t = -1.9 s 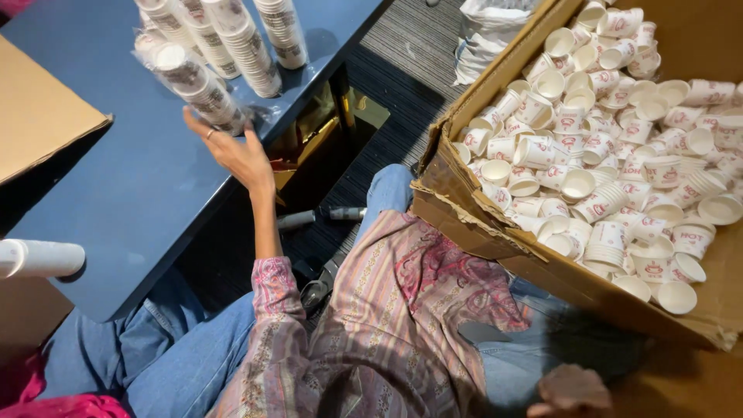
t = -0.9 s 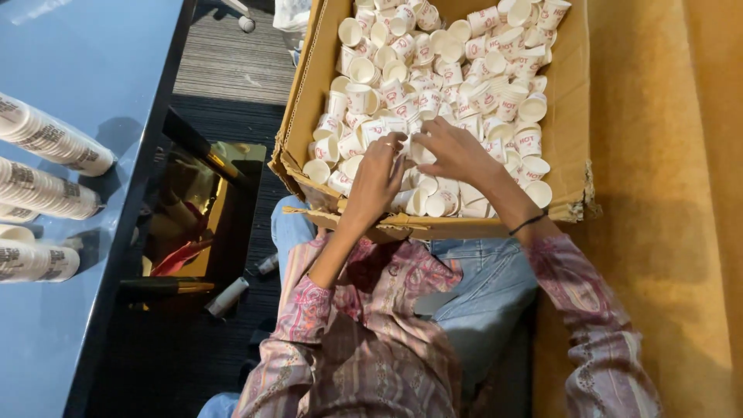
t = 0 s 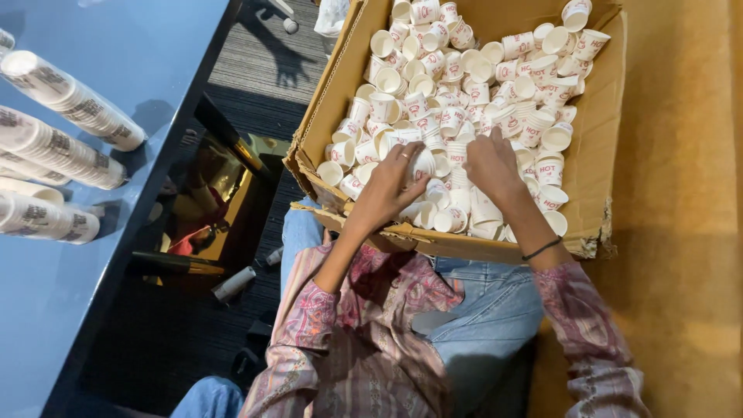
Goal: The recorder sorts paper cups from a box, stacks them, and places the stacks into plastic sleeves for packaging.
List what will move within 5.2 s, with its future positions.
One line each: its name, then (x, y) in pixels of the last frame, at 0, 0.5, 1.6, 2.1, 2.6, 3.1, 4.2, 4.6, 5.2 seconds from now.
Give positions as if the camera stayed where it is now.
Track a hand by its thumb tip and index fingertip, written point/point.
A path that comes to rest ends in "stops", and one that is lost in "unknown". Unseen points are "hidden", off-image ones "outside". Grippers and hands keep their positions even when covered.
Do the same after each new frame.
tall stack of paper cups: (420, 165) (412, 168) (415, 187) (423, 184) (416, 203) (418, 208) (410, 180) (429, 198) (426, 183)
white paper cup: hidden hidden hidden hidden hidden hidden (464, 213) (491, 165) hidden
left hand: (430, 180)/(423, 146) (424, 181)/(410, 146) (422, 196)/(422, 168) (424, 200)/(422, 151) (425, 208)/(430, 181) (432, 222)/(422, 158) (407, 184)/(415, 154) (433, 213)/(442, 167) (423, 200)/(427, 158)
right hand: (462, 161)/(473, 155) (457, 163)/(468, 160) (451, 203)/(449, 181) (456, 187)/(451, 189) (465, 214)/(472, 200) (475, 173)/(472, 158) (454, 217)/(458, 202) (505, 175)/(500, 166) (451, 230)/(446, 195)

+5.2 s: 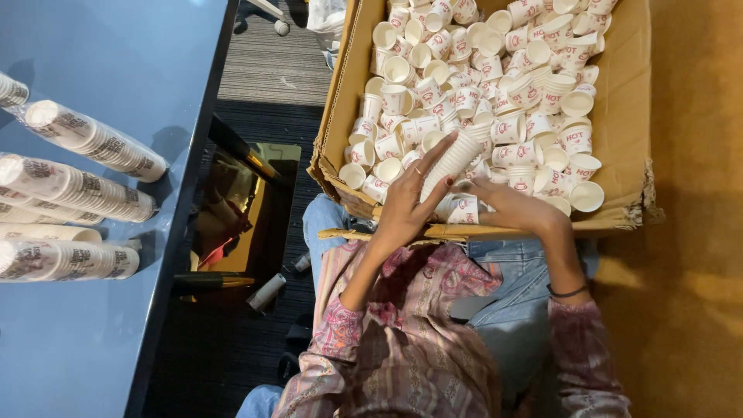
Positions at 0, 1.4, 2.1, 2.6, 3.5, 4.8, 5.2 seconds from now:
tall stack of paper cups: (453, 163) (450, 161) (460, 172) (452, 166) (471, 169) (508, 361) (545, 384)
left hand: (451, 181)/(450, 137) (448, 179)/(443, 141) (452, 193)/(452, 153) (447, 185)/(444, 144) (454, 191)/(454, 153) (486, 349)/(520, 331) (554, 272)/(594, 258)
right hand: (479, 207)/(468, 171) (533, 197)/(535, 164) (519, 154)/(501, 143) (493, 202)/(496, 170) (537, 146)/(554, 128) (481, 359)/(492, 321) (553, 384)/(546, 358)

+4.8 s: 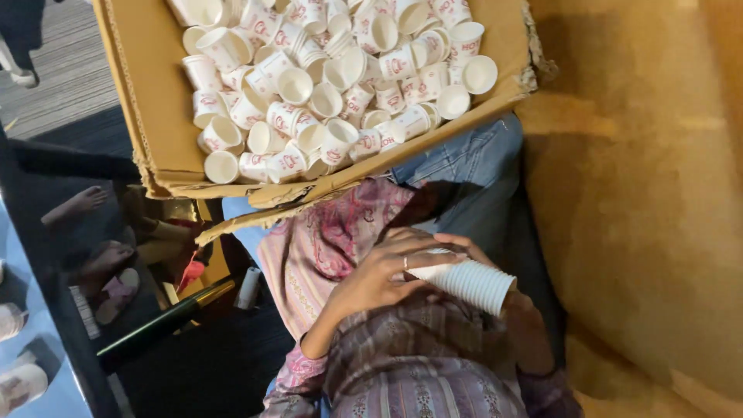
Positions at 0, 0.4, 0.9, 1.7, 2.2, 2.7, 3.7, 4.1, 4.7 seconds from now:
tall stack of paper cups: (464, 279) (511, 277) (517, 274) (504, 252) (448, 250) (450, 253) (435, 257) (417, 216) (391, 185)
clear printed plastic sleeve: hidden hidden hidden (381, 133) (396, 152) (410, 153) (433, 134) (396, 182) (394, 197)
left hand: (429, 288)/(452, 259) (484, 162)/(515, 130) (503, 132)/(510, 115) (374, 154)/(365, 154) (384, 199)/(377, 201) (384, 218)/(376, 217) (395, 234)/(392, 226) (420, 265)/(422, 251) (423, 285)/(425, 266)
right hand: (447, 280)/(446, 238) (515, 275)/(502, 253) (527, 253)/(490, 240) (517, 246)/(495, 214) (457, 230)/(437, 196) (453, 208)/(428, 190) (458, 271)/(460, 232) (456, 240)/(473, 223) (434, 226)/(447, 201)

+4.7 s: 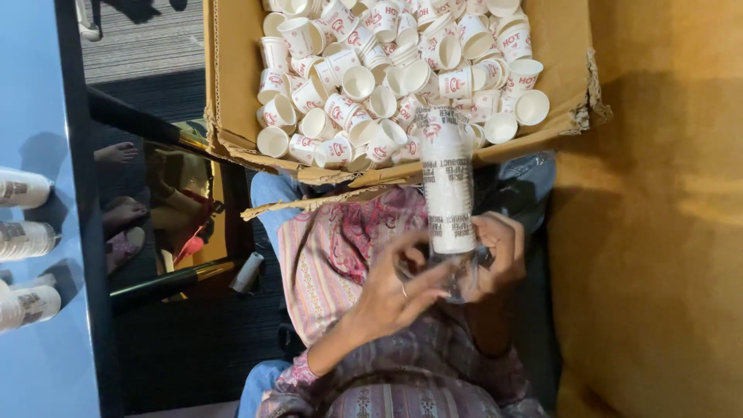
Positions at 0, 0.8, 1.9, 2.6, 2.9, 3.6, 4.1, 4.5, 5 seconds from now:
tall stack of paper cups: (448, 186) (418, 185) outside (5, 331) stops
clear printed plastic sleeve: (448, 197) (417, 181) outside (5, 331) stops
short stack of paper cups: hidden hidden hidden hidden (345, 104) (352, 121) (335, 123) (349, 117) (346, 139)
left hand: (446, 292)/(454, 274) (416, 268)/(421, 241) (52, 303)/outside (353, 80)/(305, 18) (363, 115)/(345, 78) (362, 122)/(353, 89) (350, 118)/(324, 90) (360, 127)/(332, 80) (367, 141)/(354, 100)
right hand: (467, 239)/(484, 218) (447, 228)/(458, 227) (426, 142)/(427, 135) (346, 40)/(352, 5) (395, 75)/(392, 57) (376, 96)/(369, 99) (404, 72)/(389, 60) (388, 113)/(388, 113) (426, 91)/(425, 49)

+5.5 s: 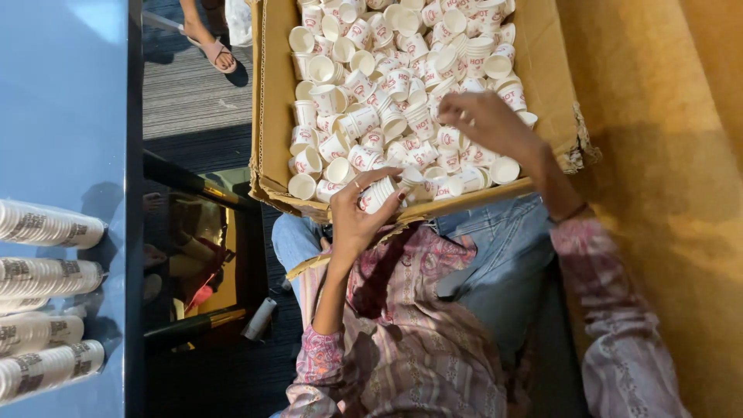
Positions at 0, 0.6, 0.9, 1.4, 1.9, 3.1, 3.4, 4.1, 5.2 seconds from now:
short stack of paper cups: (378, 195) (365, 186) (378, 179) (373, 190) (387, 203) (477, 269) (477, 266) (476, 274) (463, 278)
white paper cup: hidden (414, 108) (395, 156) hidden hidden hidden hidden hidden hidden
left hand: (398, 194)/(395, 172) (385, 184)/(353, 142) (389, 187)/(371, 146) (390, 191)/(381, 158) (404, 215)/(379, 151) (342, 182)/(361, 124) (365, 142)/(344, 102) (456, 275)/(458, 225) (438, 290)/(443, 274)
right hand: (446, 121)/(443, 115) (432, 111)/(430, 81) (407, 164)/(393, 139) (445, 143)/(431, 114) (391, 190)/(395, 150) (464, 281)/(494, 248) (459, 279)/(482, 245) (456, 286)/(482, 252) (440, 287)/(463, 254)

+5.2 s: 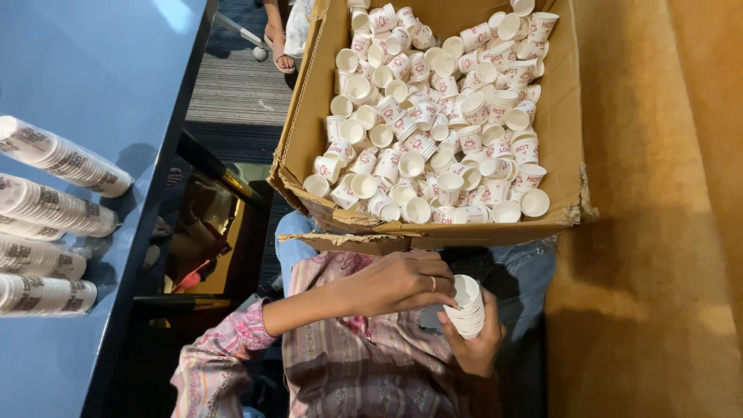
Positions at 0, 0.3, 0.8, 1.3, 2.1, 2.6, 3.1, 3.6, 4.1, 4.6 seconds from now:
short stack of paper cups: (464, 307) (455, 309) (459, 309) (466, 316) (466, 315) (460, 313) (455, 311) (481, 315) (463, 309) (470, 307)
white paper cup: hidden hidden (446, 223) (467, 293) hidden hidden hidden hidden hidden hidden
white paper cup: hidden hidden hidden hidden hidden hidden (409, 161) (477, 300) hidden hidden
white paper cup: hidden hidden hidden hidden hidden hidden hidden hidden (448, 179) (485, 270)
left hand: (442, 304)/(450, 291) (381, 190)/(377, 171) (430, 243)/(437, 236) (463, 324)/(458, 315) (409, 176)/(419, 168) (405, 221)/(427, 200) (422, 190)/(416, 159) (470, 318)/(470, 297) (433, 210)/(442, 188) (469, 275)/(483, 262)
right hand: (440, 310)/(469, 284) (433, 317)/(462, 292) (438, 314)/(464, 288) (441, 320)/(464, 301) (439, 320)/(463, 303) (436, 317)/(460, 300) (432, 317)/(455, 299) (453, 315)/(478, 293) (439, 313)/(462, 295) (444, 305)/(468, 288)

